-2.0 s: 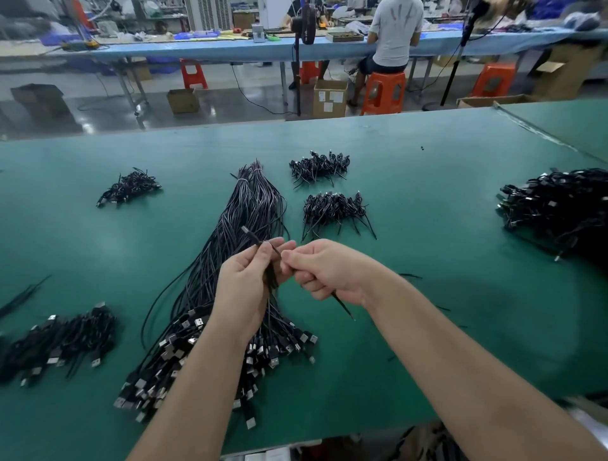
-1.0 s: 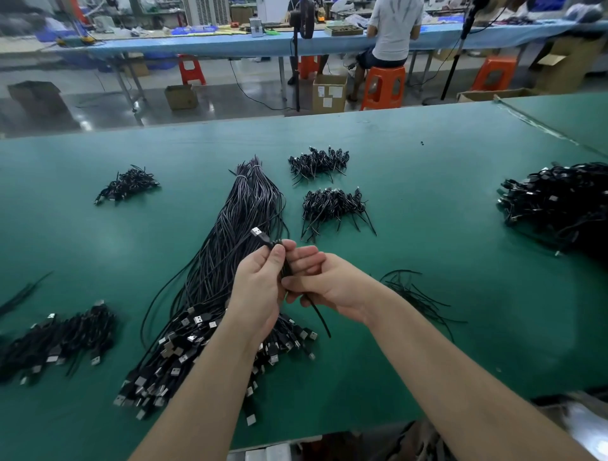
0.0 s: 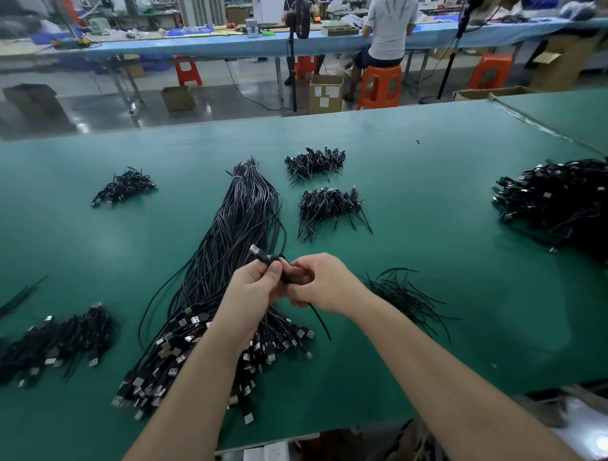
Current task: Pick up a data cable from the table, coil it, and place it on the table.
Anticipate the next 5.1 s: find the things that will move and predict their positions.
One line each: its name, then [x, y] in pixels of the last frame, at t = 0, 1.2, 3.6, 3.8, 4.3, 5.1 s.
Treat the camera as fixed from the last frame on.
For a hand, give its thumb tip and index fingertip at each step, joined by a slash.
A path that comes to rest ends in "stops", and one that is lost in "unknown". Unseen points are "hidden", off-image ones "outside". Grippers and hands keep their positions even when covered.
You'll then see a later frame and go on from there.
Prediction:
black USB data cable: [285, 272] [276, 270] [316, 264] [316, 267] [315, 274] [312, 272]
left hand: [278, 265]/[294, 273] [289, 269]/[279, 291] [340, 272]/[352, 270] [325, 250]/[331, 237] [310, 286]/[322, 279] [315, 275]/[317, 287]
right hand: [289, 290]/[292, 286] [285, 281]/[282, 292] [326, 295]/[321, 299] [318, 281]/[315, 292] [318, 280]/[311, 296] [313, 280]/[308, 297]

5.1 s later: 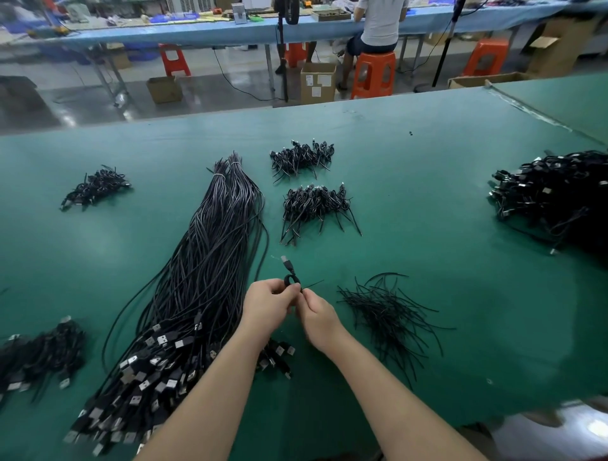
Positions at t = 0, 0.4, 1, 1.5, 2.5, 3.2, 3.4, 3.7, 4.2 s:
black USB data cable: [293, 281] [295, 280] [294, 282] [294, 284] [295, 298] [291, 288] stops
black twist tie: [306, 287] [308, 286] [305, 285] [300, 286] [293, 290] [285, 281] [284, 281] [284, 282] [288, 285]
left hand: [297, 284]/[299, 298] [296, 283]/[301, 298] [290, 292]/[297, 295] [284, 290]/[285, 298] [288, 306]/[289, 287] [284, 282]/[284, 286] [284, 285]/[279, 286] [287, 284]/[279, 286] [289, 288]/[287, 288]
right hand: [295, 289]/[289, 309] [300, 289]/[295, 307] [298, 292]/[298, 295] [298, 292]/[298, 290] [299, 302]/[297, 303] [290, 294]/[290, 294] [288, 294]/[291, 294] [289, 291]/[297, 291] [297, 290]/[300, 289]

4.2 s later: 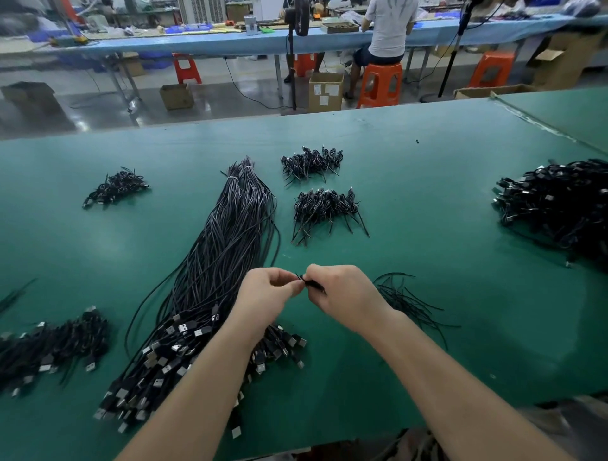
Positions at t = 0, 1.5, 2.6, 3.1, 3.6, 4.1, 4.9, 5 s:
black USB data cable: [309, 282] [314, 286] [307, 282] [297, 286] [302, 276] [289, 273] [298, 279] [299, 283]
black twist tie: [302, 278] [304, 282] [297, 281] [293, 283] [289, 278] [289, 275] [295, 280] [295, 279]
left hand: [303, 282]/[301, 282] [297, 283]/[300, 283] [290, 280]/[292, 283] [289, 284]/[290, 288] [282, 278]/[285, 282] [284, 276]/[286, 282] [290, 280]/[291, 286] [290, 278]/[292, 283]
right hand: [311, 283]/[313, 283] [301, 271]/[305, 273] [303, 273]/[293, 278] [293, 278]/[293, 278] [298, 286]/[286, 278] [293, 275]/[291, 267] [296, 280]/[293, 277] [295, 276]/[296, 275]

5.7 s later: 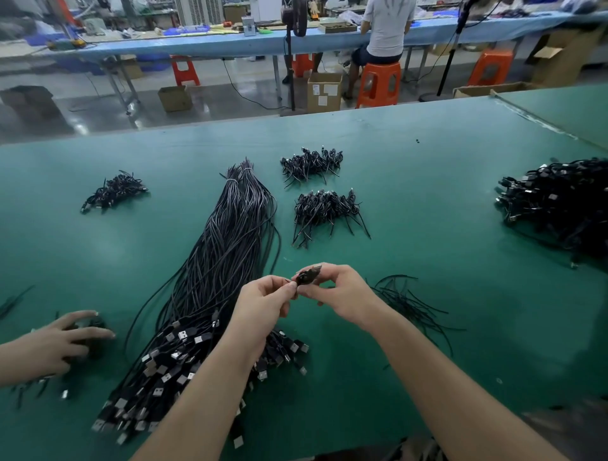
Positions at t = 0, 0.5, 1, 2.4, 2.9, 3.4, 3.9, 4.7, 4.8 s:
black USB data cable: [306, 277] [308, 290] [301, 281] [290, 279] [306, 290] [301, 285] [299, 280] [298, 278] [290, 271]
left hand: [293, 285]/[296, 293] [296, 288]/[296, 291] [295, 286]/[296, 294] [279, 280]/[284, 286] [290, 284]/[292, 290] [287, 280]/[292, 289] [287, 279]/[289, 285] [295, 283]/[296, 291] [289, 275]/[290, 284]
right hand: [297, 287]/[293, 283] [301, 281]/[301, 299] [301, 284]/[297, 282] [302, 284]/[292, 268] [298, 277]/[298, 273] [306, 277]/[296, 265] [295, 271]/[299, 297] [297, 269]/[293, 282] [308, 264]/[304, 286]

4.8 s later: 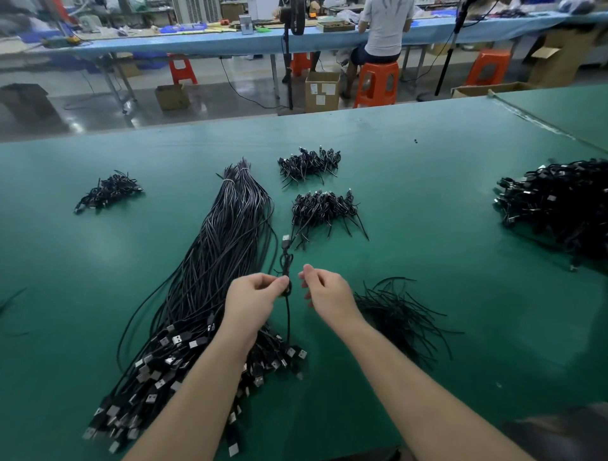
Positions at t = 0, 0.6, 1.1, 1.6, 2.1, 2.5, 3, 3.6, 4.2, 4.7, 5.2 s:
black USB data cable: [287, 274] [306, 199] [309, 200] hidden hidden hidden hidden hidden hidden hidden hidden
black USB data cable: hidden hidden hidden hidden hidden [263, 309] [265, 270] [276, 232] [314, 251] [260, 253] [242, 257]
left hand: [286, 278]/[287, 287] [305, 196]/[303, 207] [307, 196]/[302, 208] [235, 264]/[235, 254] [238, 290]/[233, 275] [237, 289]/[233, 275] [262, 264]/[270, 239] [242, 285]/[249, 295] [307, 255]/[308, 207] [239, 215]/[267, 219] [234, 202]/[257, 216]
right hand: [305, 267]/[301, 289] [302, 293]/[308, 288] [302, 293]/[307, 286] [302, 291]/[306, 282] [259, 307]/[273, 322] [260, 326]/[271, 331] [267, 272]/[263, 289] [308, 197]/[306, 218] [294, 243]/[272, 240] [268, 256]/[260, 272] [251, 285]/[267, 302]

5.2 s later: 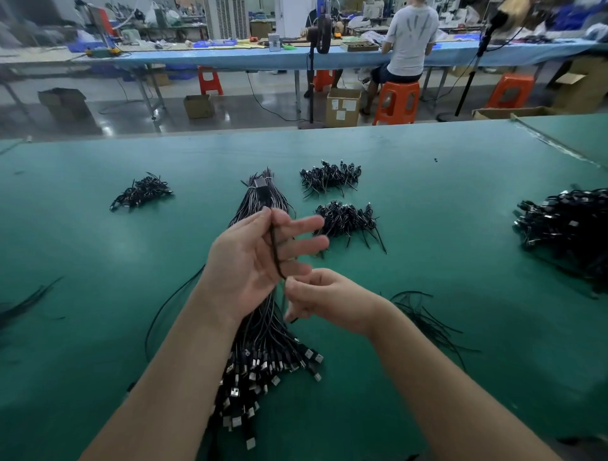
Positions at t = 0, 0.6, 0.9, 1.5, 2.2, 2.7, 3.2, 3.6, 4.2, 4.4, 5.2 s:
black USB data cable: [276, 259] [269, 263] [260, 260] [241, 261] [265, 269] [257, 268] [255, 257] [248, 261] [280, 277] [282, 274] [271, 272]
left hand: [273, 208]/[295, 221] [266, 260]/[291, 262] [245, 246]/[270, 240] [225, 224]/[251, 220] [271, 266]/[287, 266] [248, 248]/[268, 243] [243, 227]/[260, 223] [241, 226]/[257, 221] [282, 283]/[300, 281] [282, 280]/[301, 278] [263, 247]/[280, 239]
right hand: [280, 286]/[294, 303] [276, 247]/[283, 273] [268, 267]/[280, 291] [255, 272]/[274, 298] [271, 238]/[278, 259] [265, 256]/[271, 280] [268, 270]/[278, 299] [271, 273]/[292, 298] [296, 252]/[296, 270] [291, 252]/[292, 272] [275, 281]/[273, 297]

